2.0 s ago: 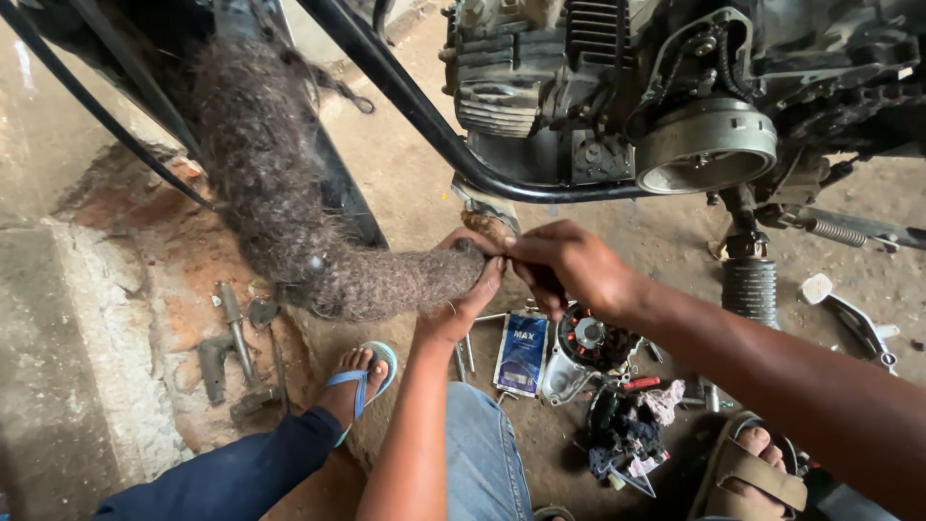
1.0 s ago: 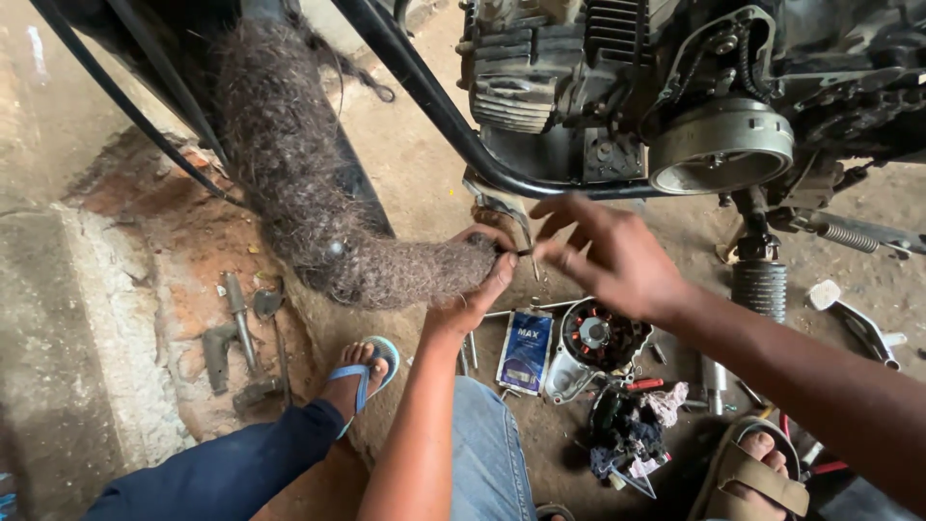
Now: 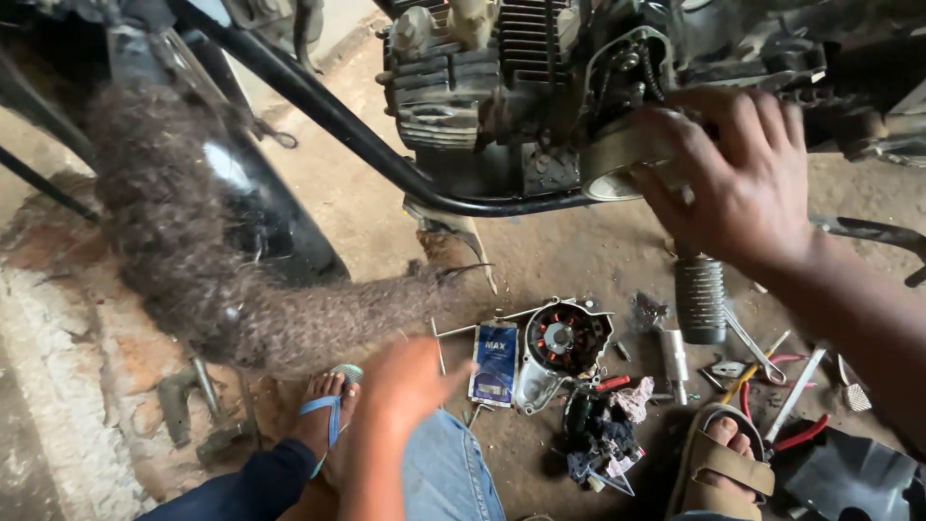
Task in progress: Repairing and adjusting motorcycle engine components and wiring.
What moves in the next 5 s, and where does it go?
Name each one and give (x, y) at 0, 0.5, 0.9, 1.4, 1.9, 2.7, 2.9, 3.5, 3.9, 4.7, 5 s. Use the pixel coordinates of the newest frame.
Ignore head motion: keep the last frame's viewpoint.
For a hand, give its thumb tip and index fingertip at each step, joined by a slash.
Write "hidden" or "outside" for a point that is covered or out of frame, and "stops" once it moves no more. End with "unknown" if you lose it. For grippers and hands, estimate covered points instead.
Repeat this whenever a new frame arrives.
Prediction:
round metal flywheel rotor: (625, 156) (638, 150) (657, 130) (660, 132) (660, 133) (652, 135) (651, 135) (646, 133) (644, 130) (652, 132) (656, 134)
left hand: (482, 361)/(438, 368) (617, 185)/(570, 189) (611, 170)/(573, 175) (603, 179)/(571, 168) (604, 180)/(569, 174) (601, 179)/(566, 157) (602, 180)/(568, 164) (599, 187)/(565, 201) (593, 188)/(559, 200) (603, 183)/(567, 191) (604, 186)/(568, 185)
right hand: (651, 161)/(659, 132) (686, 166)/(724, 173) (690, 158)/(708, 163) (687, 160)/(704, 151) (686, 167)/(694, 156) (672, 165)/(676, 163) (674, 163)/(678, 160) (677, 157)/(699, 132) (673, 160)/(697, 119) (679, 159)/(693, 128) (681, 161)/(696, 128)

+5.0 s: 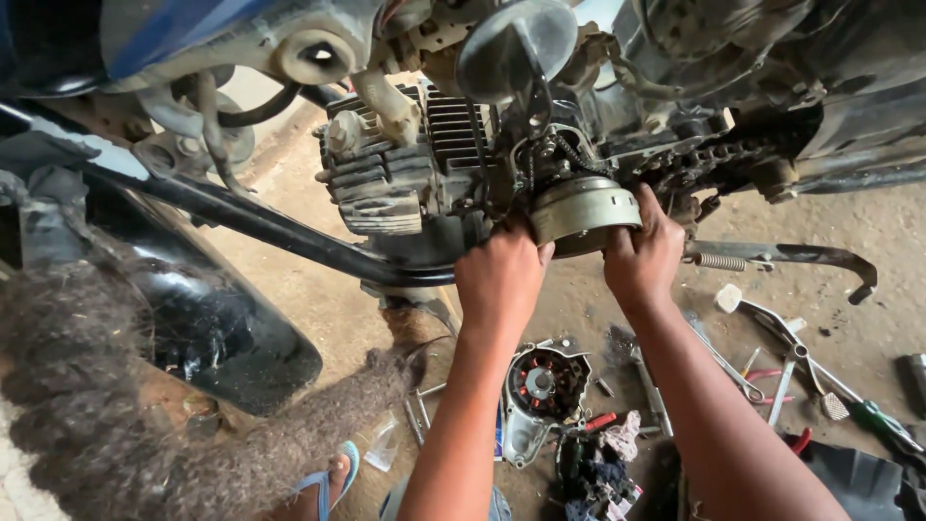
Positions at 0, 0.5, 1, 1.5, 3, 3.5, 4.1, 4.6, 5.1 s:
pink-white patterned rag: (622, 434) (622, 434) (622, 434) (622, 434) (622, 434) hidden hidden (630, 429) (624, 412)
left hand: (552, 248)/(519, 249) (543, 242)/(518, 232) (550, 242)/(521, 246) (555, 238)/(519, 246) (548, 244)/(517, 257) (553, 242)/(522, 203) (549, 239)/(520, 195) (552, 240)/(521, 206) (549, 240)/(520, 194)
right hand: (621, 220)/(631, 186) (617, 213)/(632, 181) (612, 220)/(628, 194) (619, 217)/(625, 198) (619, 224)/(634, 191) (555, 378)/(564, 378) (614, 426)/(618, 418) (655, 387)/(671, 395) (591, 438)/(590, 418)

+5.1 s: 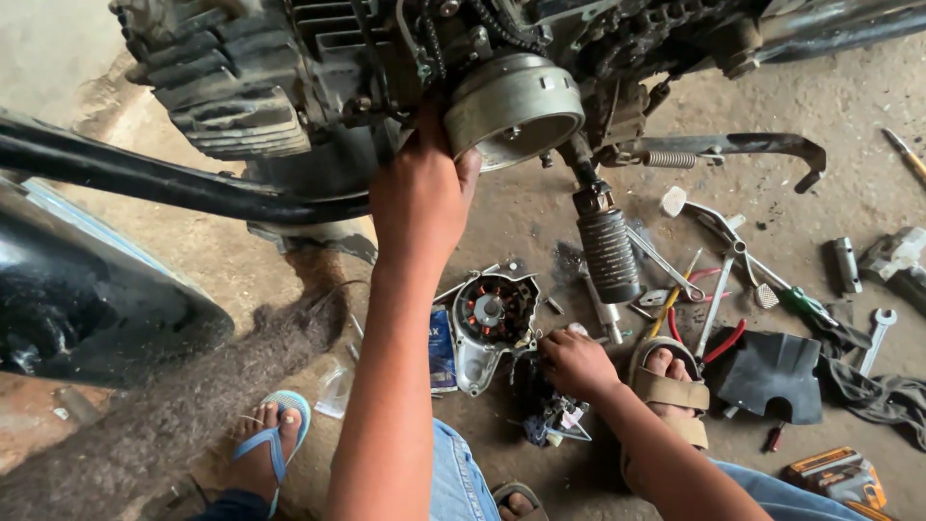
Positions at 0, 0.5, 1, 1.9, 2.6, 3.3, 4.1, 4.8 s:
round metal flywheel rotor: (514, 113) (517, 109) (517, 109) (511, 89) stops
flat metal scraper blade: hidden hidden hidden (575, 187) outside outside (455, 14) outside
left hand: (474, 149)/(430, 89) (477, 149)/(429, 92) (470, 144)/(423, 97) (498, 209)/(508, 199) (437, 39)/(433, 65) (425, 53)/(424, 77) (428, 53)/(423, 84) (431, 48)/(396, 45)
right hand: (543, 365)/(541, 346) (540, 355)/(542, 340) (529, 335)/(527, 333) (539, 203)/(544, 184) (445, 9)/(436, 9) (446, 9)/(433, 11) (451, 20)/(434, 13) outside

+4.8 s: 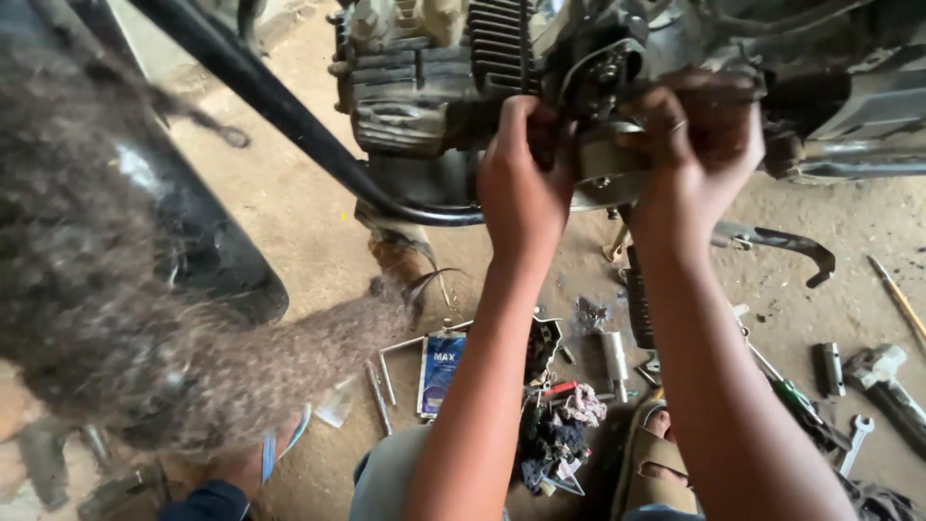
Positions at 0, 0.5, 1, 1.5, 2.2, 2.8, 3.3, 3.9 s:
round metal flywheel rotor: (608, 162) (600, 172) (602, 167) (592, 166) (589, 167) (586, 164) (593, 170) (594, 164)
flat metal scraper blade: (702, 93) (770, 150) (761, 166) (794, 110) (766, 112) (791, 128) (745, 110) (747, 104)
left hand: (572, 120)/(546, 112) (605, 151)/(547, 117) (637, 173)/(583, 112) (624, 170)/(591, 133) (617, 169)/(582, 133) (611, 168)/(581, 132) (616, 170)/(585, 134) (602, 171)/(578, 137)
right hand: (664, 96)/(690, 83) (732, 149)/(755, 141) (731, 168)/(730, 164) (757, 108)/(775, 99) (744, 111)/(750, 113) (764, 113)/(770, 118) (732, 111)/(733, 99) (733, 107)/(728, 98)

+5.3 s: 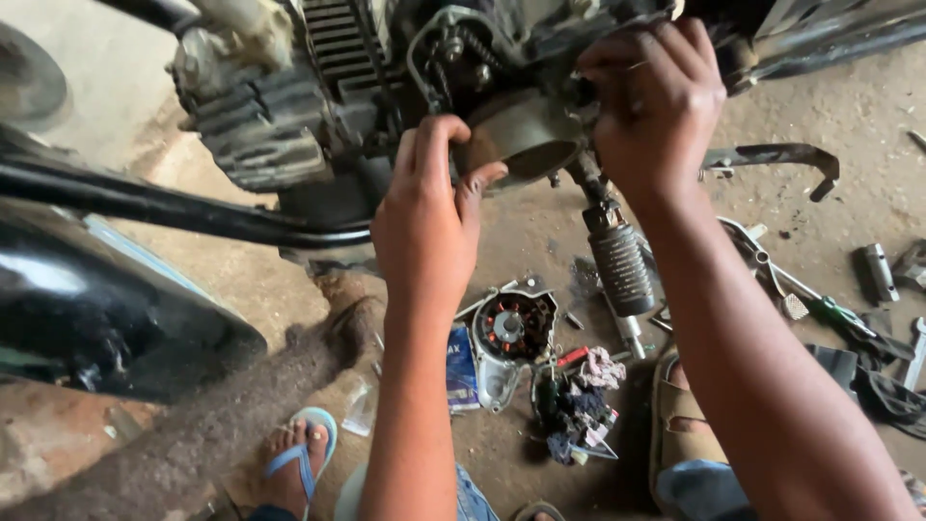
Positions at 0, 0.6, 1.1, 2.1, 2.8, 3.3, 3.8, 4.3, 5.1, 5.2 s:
flat metal scraper blade: (619, 58) (625, 54) (751, 16) (760, 32) (701, 38) (688, 33) (700, 20) (712, 16) (714, 31) (689, 41)
right hand: (616, 69)/(602, 69) (600, 75)/(596, 67) (689, 20)/(709, 2) (703, 31)/(734, 23) (673, 48)/(694, 34) (670, 36)/(662, 31) (701, 38)/(674, 21) (687, 15)/(684, 11) (659, 42)/(684, 30) (653, 47)/(674, 38)

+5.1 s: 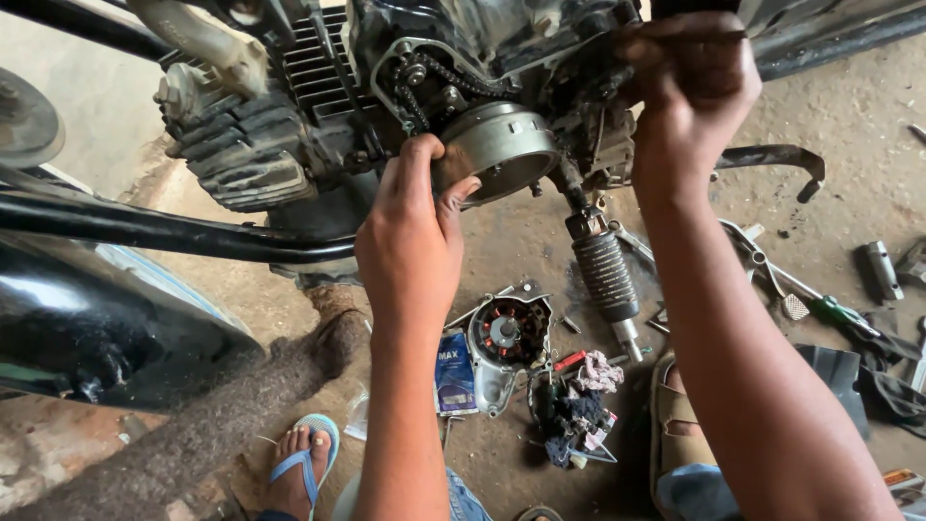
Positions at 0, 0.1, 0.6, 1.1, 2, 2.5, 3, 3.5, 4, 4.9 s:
flat metal scraper blade: (687, 36) (665, 46) (672, 39) (692, 34) (663, 54) (642, 66) (652, 52) (651, 59) (625, 80) (713, 50)
right hand: (635, 48)/(658, 36) (631, 53)/(650, 44) (630, 48)/(657, 44) (638, 45)/(653, 41) (631, 57)/(646, 61) (619, 70)/(621, 69) (627, 57)/(631, 53) (617, 62)/(626, 59) (605, 85)/(603, 79) (674, 49)/(694, 39)

